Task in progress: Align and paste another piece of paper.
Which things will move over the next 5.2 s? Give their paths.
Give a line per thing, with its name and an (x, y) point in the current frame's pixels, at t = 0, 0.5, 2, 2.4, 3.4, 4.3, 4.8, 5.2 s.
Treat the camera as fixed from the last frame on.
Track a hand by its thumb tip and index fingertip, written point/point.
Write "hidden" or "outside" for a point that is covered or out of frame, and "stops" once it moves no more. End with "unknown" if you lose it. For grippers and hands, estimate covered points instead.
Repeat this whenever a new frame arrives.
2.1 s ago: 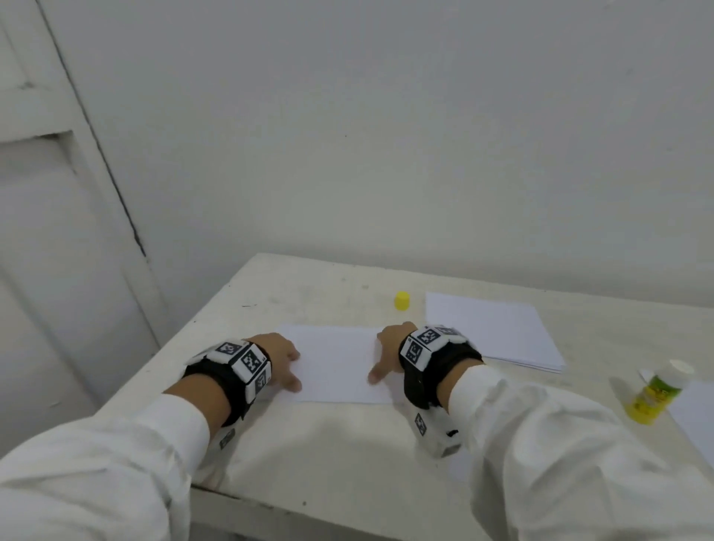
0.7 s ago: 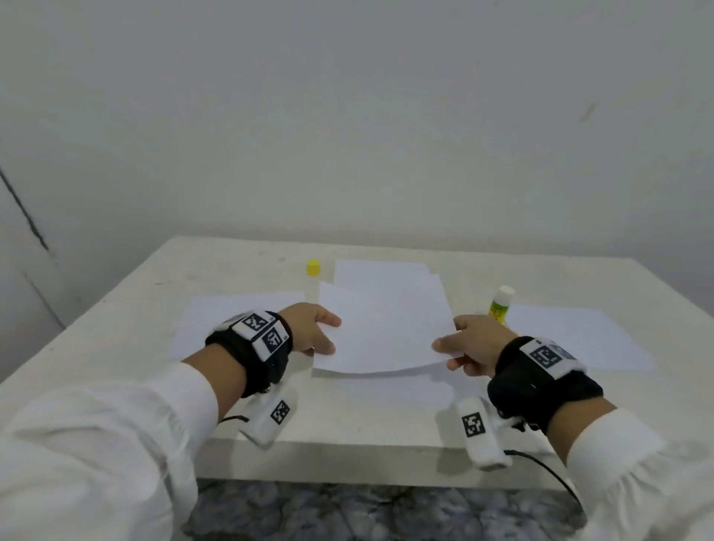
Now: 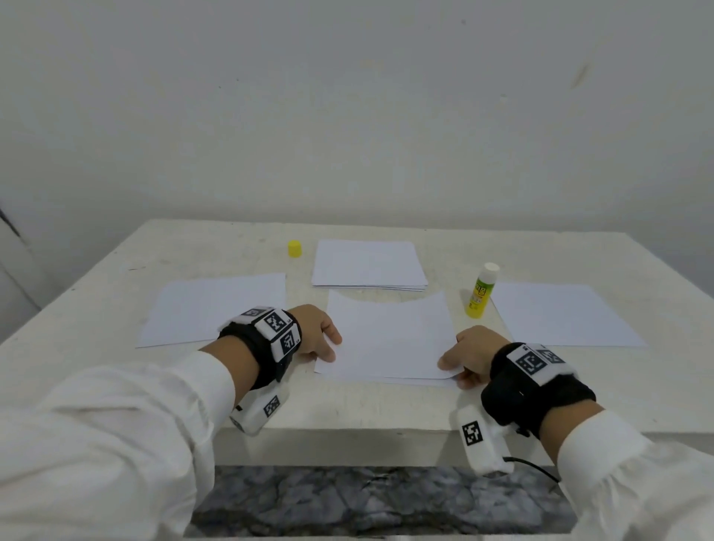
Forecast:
white paper sheet: (388, 336) (389, 338) (391, 339) (391, 340) (346, 341) (413, 345) (371, 344) (365, 337)
left hand: (332, 357)/(337, 344) (331, 360)/(340, 342) (327, 365)/(335, 344) (326, 364)/(336, 344) (327, 373)/(332, 302) (403, 386)/(400, 311) (322, 380)/(333, 305) (322, 381)/(335, 306)
right hand: (444, 371)/(453, 363) (446, 372)/(453, 362) (459, 373)/(460, 358) (456, 372)/(454, 359) (347, 376)/(354, 308) (424, 372)/(429, 307) (415, 377)/(384, 330) (339, 373)/(333, 325)

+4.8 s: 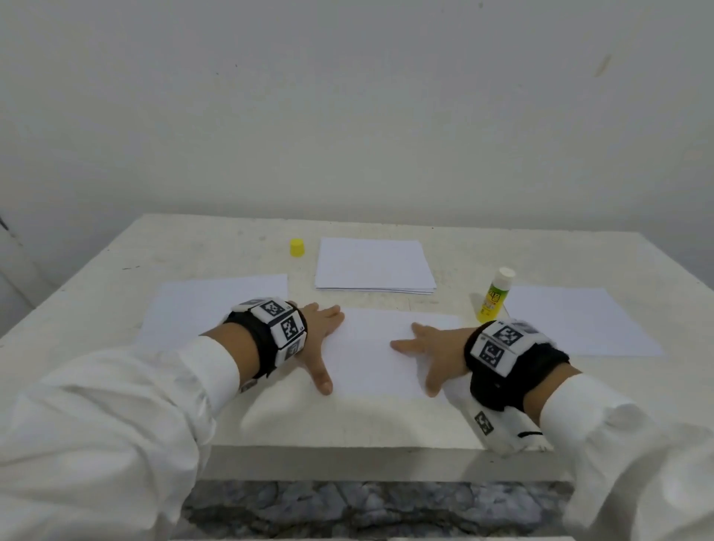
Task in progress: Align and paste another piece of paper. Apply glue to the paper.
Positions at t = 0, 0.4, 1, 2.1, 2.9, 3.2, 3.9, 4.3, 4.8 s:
white paper sheet: (379, 352) (373, 345) (393, 351) (392, 350) (377, 275) (370, 259) stops
left hand: (327, 390)/(337, 309) (327, 391)/(340, 309) (330, 389)/(336, 316) (352, 366)/(337, 287) (330, 286)/(340, 269) (342, 290)/(327, 253) (373, 313)/(353, 304) (553, 374)/(535, 349) (562, 328)/(541, 316)
right hand: (426, 389)/(392, 337) (345, 383)/(339, 331) (466, 395)/(449, 319) (462, 395)/(442, 320) (414, 286)/(421, 283) (395, 282)/(409, 268) (402, 320)/(425, 323) (566, 339)/(583, 348) (656, 341)/(641, 330)

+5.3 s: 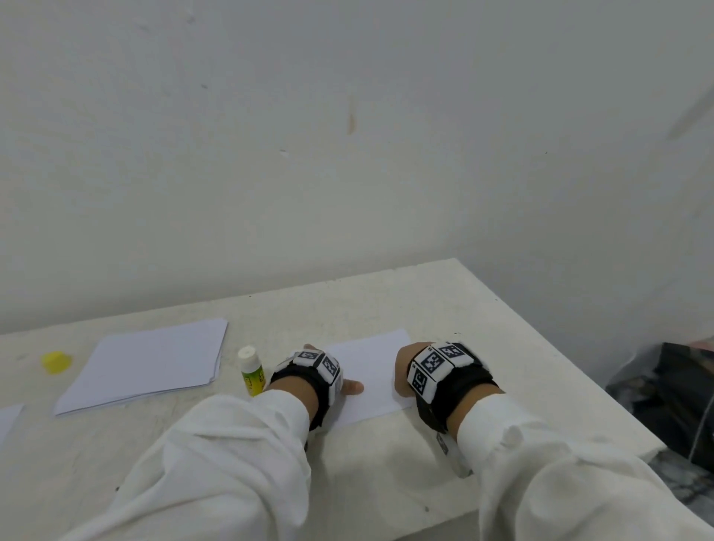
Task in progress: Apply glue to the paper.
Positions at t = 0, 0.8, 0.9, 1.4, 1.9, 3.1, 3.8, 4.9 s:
white paper sheet: (368, 375) (381, 359) (382, 359) (377, 360) (266, 492) (230, 457) stops
yellow glue stick: (252, 370) (252, 370) (252, 370) (252, 370) (252, 370) (34, 416) (156, 404) outside
left hand: (342, 384)/(323, 360) (370, 345)/(356, 342) (377, 350)/(372, 358) (367, 372)/(369, 325) (135, 503)/(166, 456) outside/(62, 492) outside/(73, 471) outside/(70, 438)
right hand: (410, 378)/(406, 373) (418, 395)/(410, 380) (422, 396)/(410, 372) (430, 407)/(441, 372) (311, 392)/(325, 365) (38, 413)/(73, 413) (164, 402)/(180, 401) outside

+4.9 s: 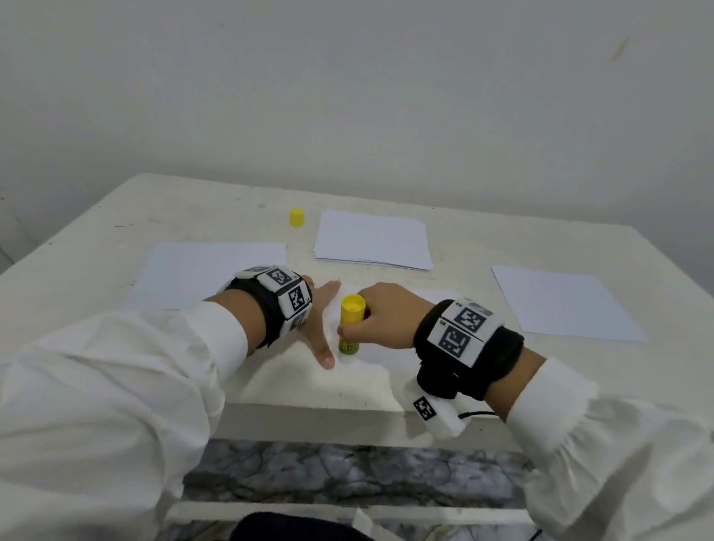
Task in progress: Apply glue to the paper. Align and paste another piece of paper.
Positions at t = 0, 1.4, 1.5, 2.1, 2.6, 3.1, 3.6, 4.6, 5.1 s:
white paper sheet: (201, 271) (201, 271) (201, 271) (201, 271) (201, 271) (201, 271) (237, 281) (344, 266) (391, 316)
yellow glue stick: (350, 325) (475, 290) (481, 303) (500, 267) (493, 282) stops
left hand: (338, 373)/(337, 278) (443, 348)/(430, 303) (443, 347)/(430, 304) (442, 346)/(437, 300) (433, 343)/(433, 310) (339, 315)/(341, 283) (188, 297)/(184, 272) (270, 285)/(274, 274) (330, 333)/(338, 325)
right hand: (341, 330)/(366, 330) (459, 292)/(486, 293) (466, 306)/(490, 308) (495, 285)/(492, 271) (483, 304)/(491, 282) (391, 304)/(415, 303) (250, 291)/(281, 256) (381, 286)/(389, 285) (441, 340)/(462, 340)

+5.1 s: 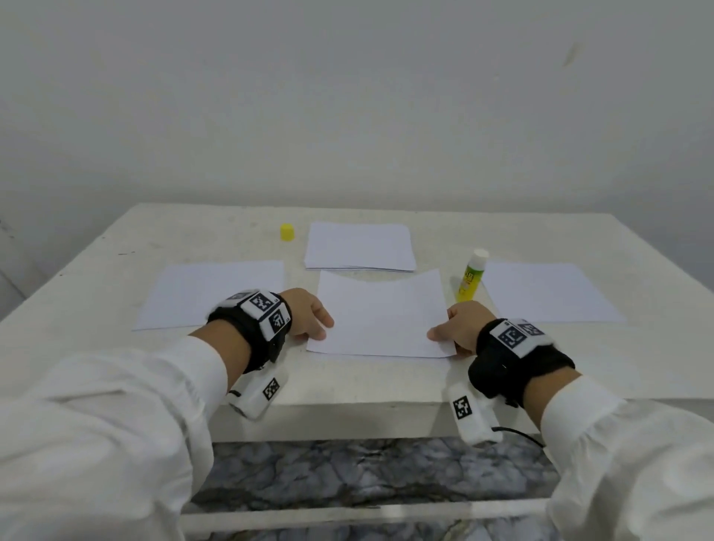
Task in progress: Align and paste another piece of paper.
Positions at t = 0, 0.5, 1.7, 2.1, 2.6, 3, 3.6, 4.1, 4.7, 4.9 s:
white paper sheet: (382, 317) (382, 318) (383, 319) (381, 319) (382, 319) (380, 320) (374, 325) (346, 325) (401, 326) (394, 329)
left hand: (322, 336)/(329, 328) (324, 338)/(329, 326) (320, 343)/(327, 330) (321, 342)/(326, 330) (321, 343)/(327, 331) (320, 343)/(327, 331) (320, 351)/(325, 304) (321, 351)/(326, 287) (402, 365)/(395, 291) (381, 361)/(382, 291)
right hand: (425, 334)/(444, 332) (428, 339)/(441, 335) (442, 341)/(456, 335) (446, 347)/(451, 333) (445, 350)/(447, 334) (444, 350)/(449, 332) (422, 347)/(429, 320) (355, 355)/(363, 288) (410, 355)/(416, 289) (411, 355)/(417, 289)

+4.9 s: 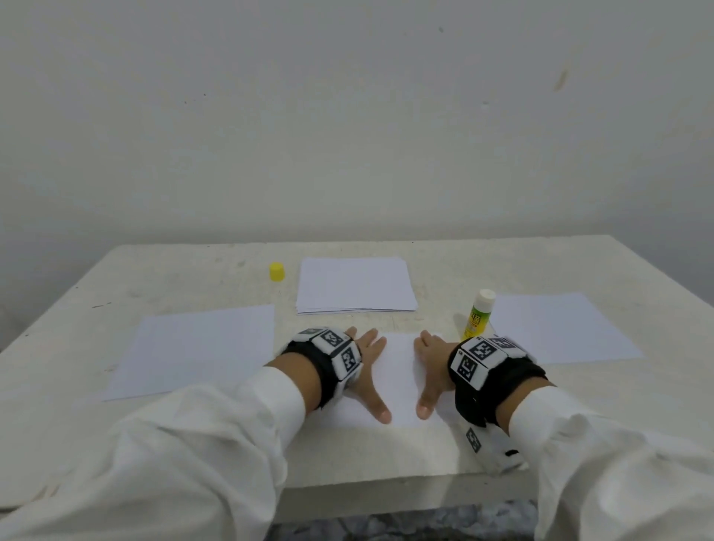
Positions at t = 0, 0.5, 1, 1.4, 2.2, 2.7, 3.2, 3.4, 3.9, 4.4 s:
white paper sheet: (396, 377) (358, 378) (341, 378) (367, 377) (376, 377) (372, 375) (360, 320) (354, 284) stops
left hand: (385, 420)/(381, 334) (309, 420)/(315, 331) (312, 421)/(317, 332) (311, 421)/(314, 331) (328, 402)/(321, 319) (332, 392)/(329, 314) (300, 332)/(315, 316) (300, 291)/(309, 280) (328, 319)/(307, 280) (321, 323)/(302, 304)
right hand: (417, 411)/(418, 331) (407, 406)/(377, 355) (324, 397)/(336, 341) (410, 396)/(417, 334) (453, 416)/(416, 331) (455, 417)/(416, 332) (407, 343)/(420, 339) (395, 304)/(407, 303) (390, 327)/(393, 319) (397, 317)/(404, 304)

